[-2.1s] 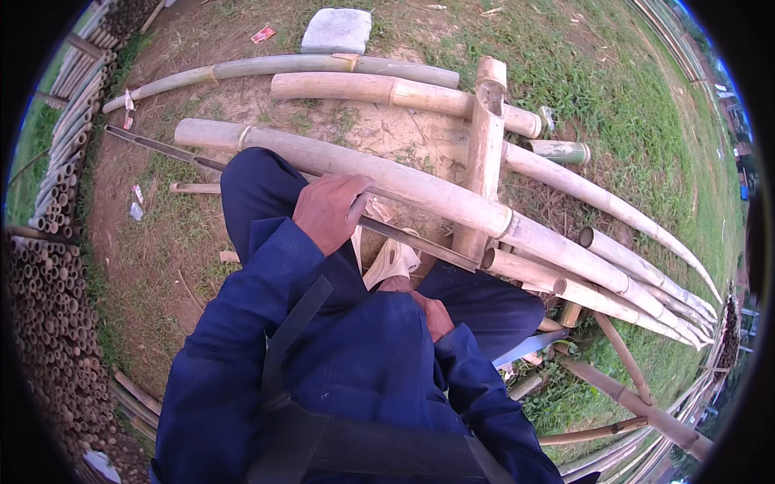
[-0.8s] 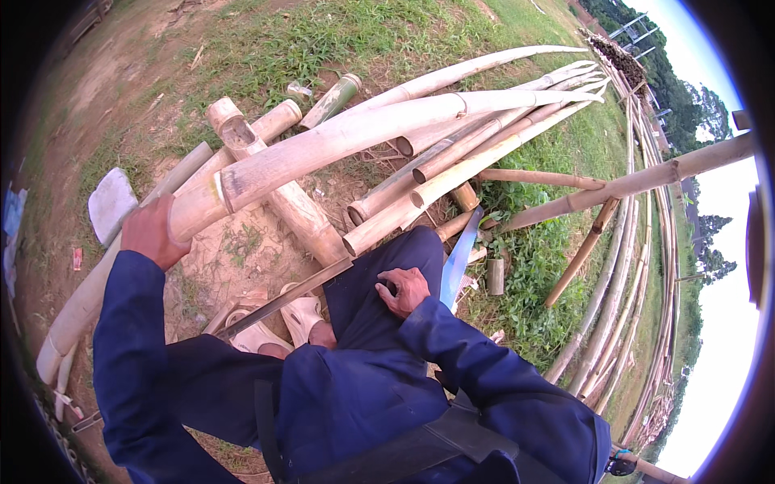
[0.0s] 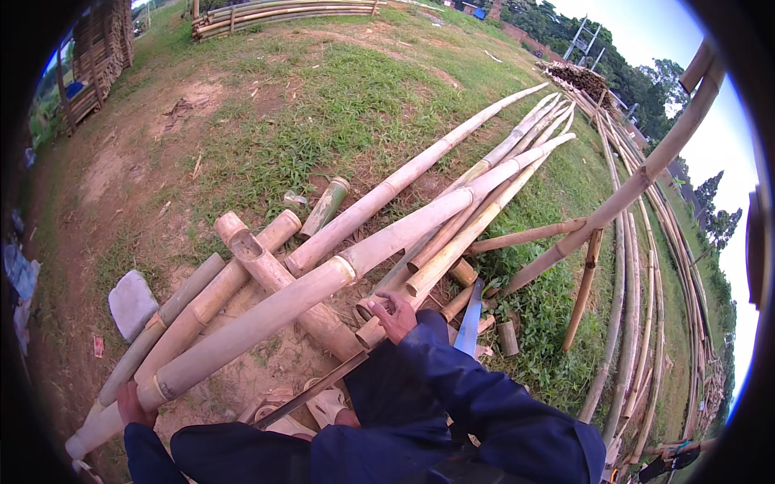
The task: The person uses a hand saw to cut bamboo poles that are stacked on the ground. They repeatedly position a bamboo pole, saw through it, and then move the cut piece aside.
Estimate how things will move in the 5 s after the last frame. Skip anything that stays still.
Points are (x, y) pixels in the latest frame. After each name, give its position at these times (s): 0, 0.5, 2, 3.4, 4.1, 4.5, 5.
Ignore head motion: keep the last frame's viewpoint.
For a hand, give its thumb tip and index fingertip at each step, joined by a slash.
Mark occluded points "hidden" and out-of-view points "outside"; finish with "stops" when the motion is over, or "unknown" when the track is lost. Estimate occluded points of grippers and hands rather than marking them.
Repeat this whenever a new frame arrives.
long pale bamboo pole: (321, 281) (321, 283) (339, 269) (235, 332) (227, 385) (271, 409) (271, 409)
thin split bamboo strip: (272, 416) (272, 416) (272, 416) (243, 450) (213, 464) outside (158, 457)
left hand: (148, 406)/(135, 385) (143, 410)/(132, 389) (278, 330)/(263, 298) (187, 388)/(170, 355) (151, 429)/(129, 414) (146, 452)/(142, 472) (156, 422)/(159, 426)
right hand: (369, 303)/(377, 295) (366, 304)/(373, 297) (424, 363)/(430, 341) (351, 379)/(340, 373) (325, 382)/(311, 380) (325, 386)/(313, 383) (327, 341)/(310, 337)

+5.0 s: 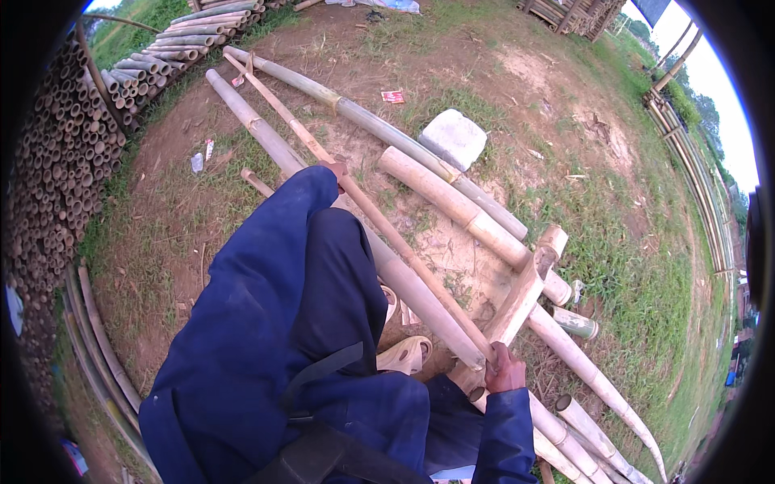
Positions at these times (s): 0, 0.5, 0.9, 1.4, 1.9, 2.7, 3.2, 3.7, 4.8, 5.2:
long pale bamboo pole: (430, 315) (430, 315) (430, 315) (430, 315) (430, 315) (492, 388) (517, 384) (519, 382) stops
thin split bamboo strip: (351, 190) (339, 194) (348, 204) (354, 213) (404, 271) (454, 334) (471, 318) (470, 319) (469, 312) (469, 312)
hand saw with orange handle: (453, 473) (453, 473) (453, 473) (453, 473) (453, 473) (453, 473) (439, 470) (444, 470) (446, 481) outside
left hand: (346, 167)/(340, 170) (335, 177)/(321, 179) (344, 190)/(334, 190) (336, 191)/(333, 196) (389, 194)/(381, 172) (428, 342)/(447, 320) (446, 319)/(466, 301) (443, 323)/(469, 306) (442, 313)/(463, 296) (445, 316)/(465, 299)
right hand: (488, 362)/(494, 347) (489, 361)/(493, 344) (512, 372)/(516, 356) (498, 372)/(509, 353) (478, 369)/(490, 356) (506, 449)/(517, 446) (398, 447)/(407, 450) (402, 456)/(410, 464) (413, 475)/(419, 481) outside

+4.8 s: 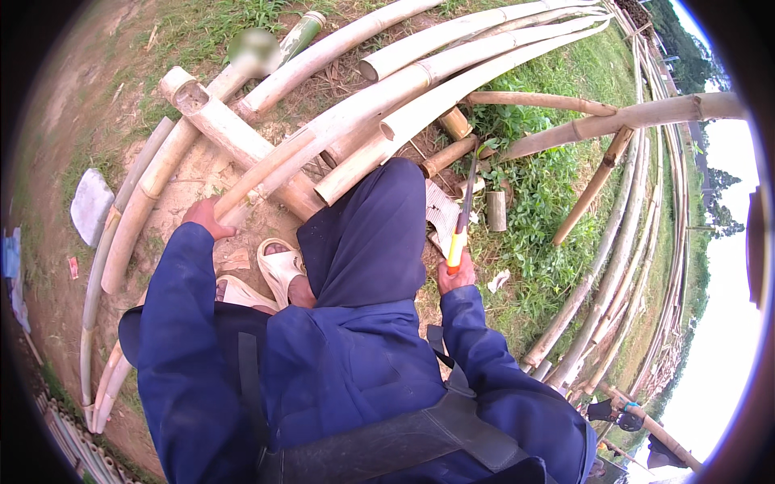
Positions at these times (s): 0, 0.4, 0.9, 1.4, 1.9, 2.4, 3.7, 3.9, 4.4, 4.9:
long pale bamboo pole: (327, 129) (328, 128) (318, 149) (319, 155) (318, 158) (316, 158) (306, 156) (308, 159) (306, 153) (302, 152)
thin split bamboo strip: (232, 197) (227, 202) (225, 203) (228, 198) (227, 198) (224, 199) (182, 205) stops
hand saw with orange handle: (461, 224) (509, 198) (360, 165) (362, 174) (336, 139) (328, 136) (370, 182) (344, 154) (332, 135) (333, 141)
left hand: (232, 232)/(220, 201) (234, 230)/(223, 198) (236, 234)/(224, 204) (235, 233)/(224, 202) (236, 234)/(225, 205) (236, 234)/(226, 201) (245, 223)/(224, 202) stops
right hand: (444, 261)/(455, 253) (495, 279)/(497, 272) (388, 226)/(387, 212) (394, 233)/(393, 227) (369, 199)/(375, 203) (362, 195)/(369, 197) (405, 252)/(406, 248) (376, 210)/(383, 215) (364, 193)/(372, 198) (364, 198)/(371, 204)

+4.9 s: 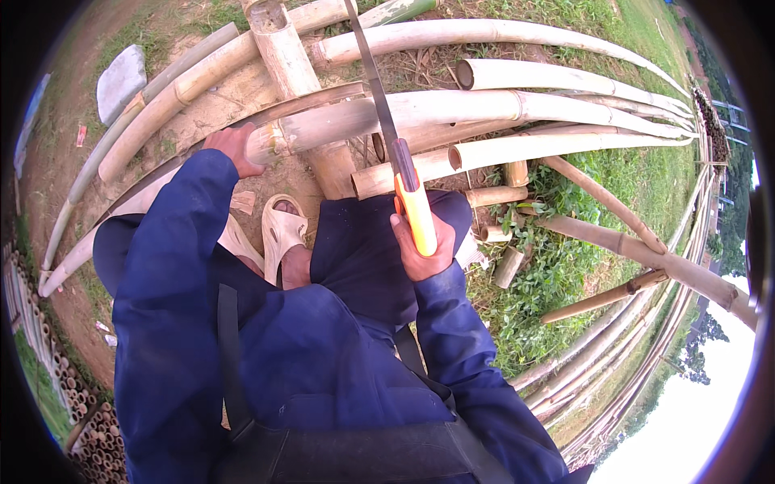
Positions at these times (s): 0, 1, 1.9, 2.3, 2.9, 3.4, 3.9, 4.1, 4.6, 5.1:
thin split bamboo strip: (197, 146) (197, 146) (197, 146) (197, 146) (197, 146) (197, 146) (197, 146) (197, 146) (197, 146) (264, 120)
hand saw with orange handle: (394, 143) (394, 140) (393, 129) (393, 135) (393, 142) (392, 137) (399, 172) (417, 228) (411, 201) (410, 193)
left hand: (263, 171)/(252, 140) (260, 168)/(251, 136) (260, 164)/(253, 135) (268, 127)/(247, 136) (261, 119)/(244, 136) (261, 123)/(243, 138) (260, 124)/(245, 138) (258, 126)/(243, 139) (256, 130)/(250, 128) (268, 110)/(258, 111)
right hand: (397, 216)/(401, 225) (398, 219)/(402, 226) (397, 202)/(402, 213) (392, 211)/(397, 214) (396, 226)/(404, 238) (393, 211)/(400, 222) (398, 243)/(405, 253) (426, 313)/(428, 307) (419, 282)/(421, 285) (415, 275)/(417, 262)

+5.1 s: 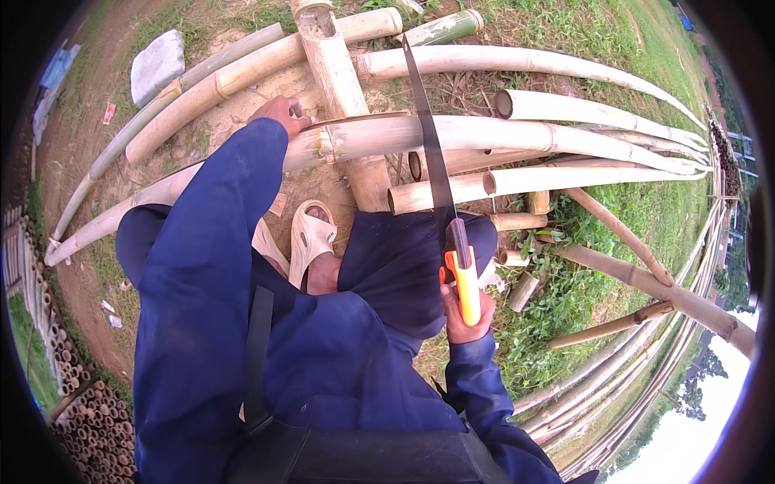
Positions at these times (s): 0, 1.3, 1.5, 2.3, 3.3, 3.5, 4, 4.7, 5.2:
thin split bamboo strip: (315, 125) hidden hidden hidden hidden hidden hidden (301, 168) (301, 168)
hand saw with orange handle: (446, 212) (441, 172) (441, 206) (434, 159) (431, 169) (455, 260) (455, 254) (429, 150) (430, 152)
left hand: (310, 115)/(299, 115) (302, 121)/(283, 136) (296, 130)/(279, 136) (296, 123)/(281, 131) (292, 132)/(278, 139) (292, 130)/(280, 138) stops
right hand: (444, 290)/(446, 277) (439, 242)/(440, 248) (440, 282)/(442, 282) (427, 230)/(430, 232) (425, 244)/(431, 249) (453, 325)/(458, 312) (457, 324)/(460, 310) (425, 222)/(430, 230) (433, 224)/(434, 218)

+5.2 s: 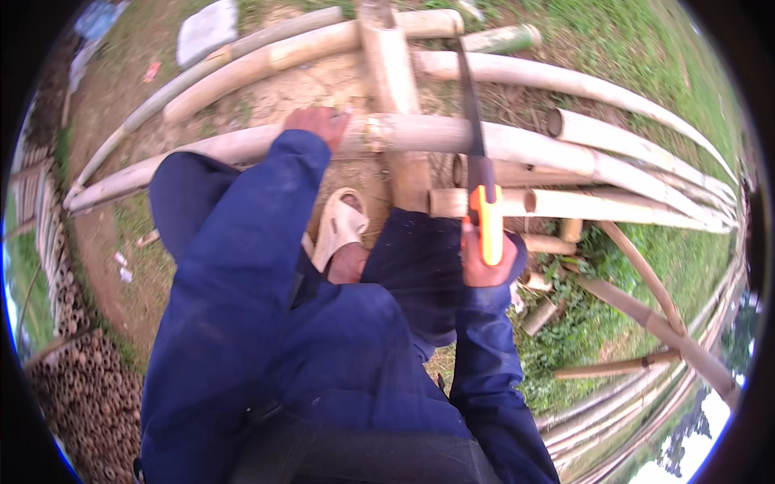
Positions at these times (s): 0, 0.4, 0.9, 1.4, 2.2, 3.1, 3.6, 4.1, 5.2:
hand saw with orange handle: (478, 163) (479, 175) (482, 189) (482, 183) (483, 258) (483, 251) (481, 263) (486, 265) (490, 202)
left hand: (349, 112)/(331, 122) (359, 116)/(340, 131) (352, 109)/(336, 117) (348, 113)/(333, 118) (344, 115)/(330, 119) (341, 115)/(327, 119) (339, 115)/(328, 118) (342, 115)/(328, 119) (365, 114)/(344, 125)
right hand: (469, 235)/(470, 230) (482, 267)/(482, 270) (478, 263)/(478, 268) (470, 262)/(473, 257) (473, 332)/(481, 314) (470, 318)/(475, 309) (467, 331)/(473, 318) (475, 329)/(480, 316) (489, 277)/(491, 278)

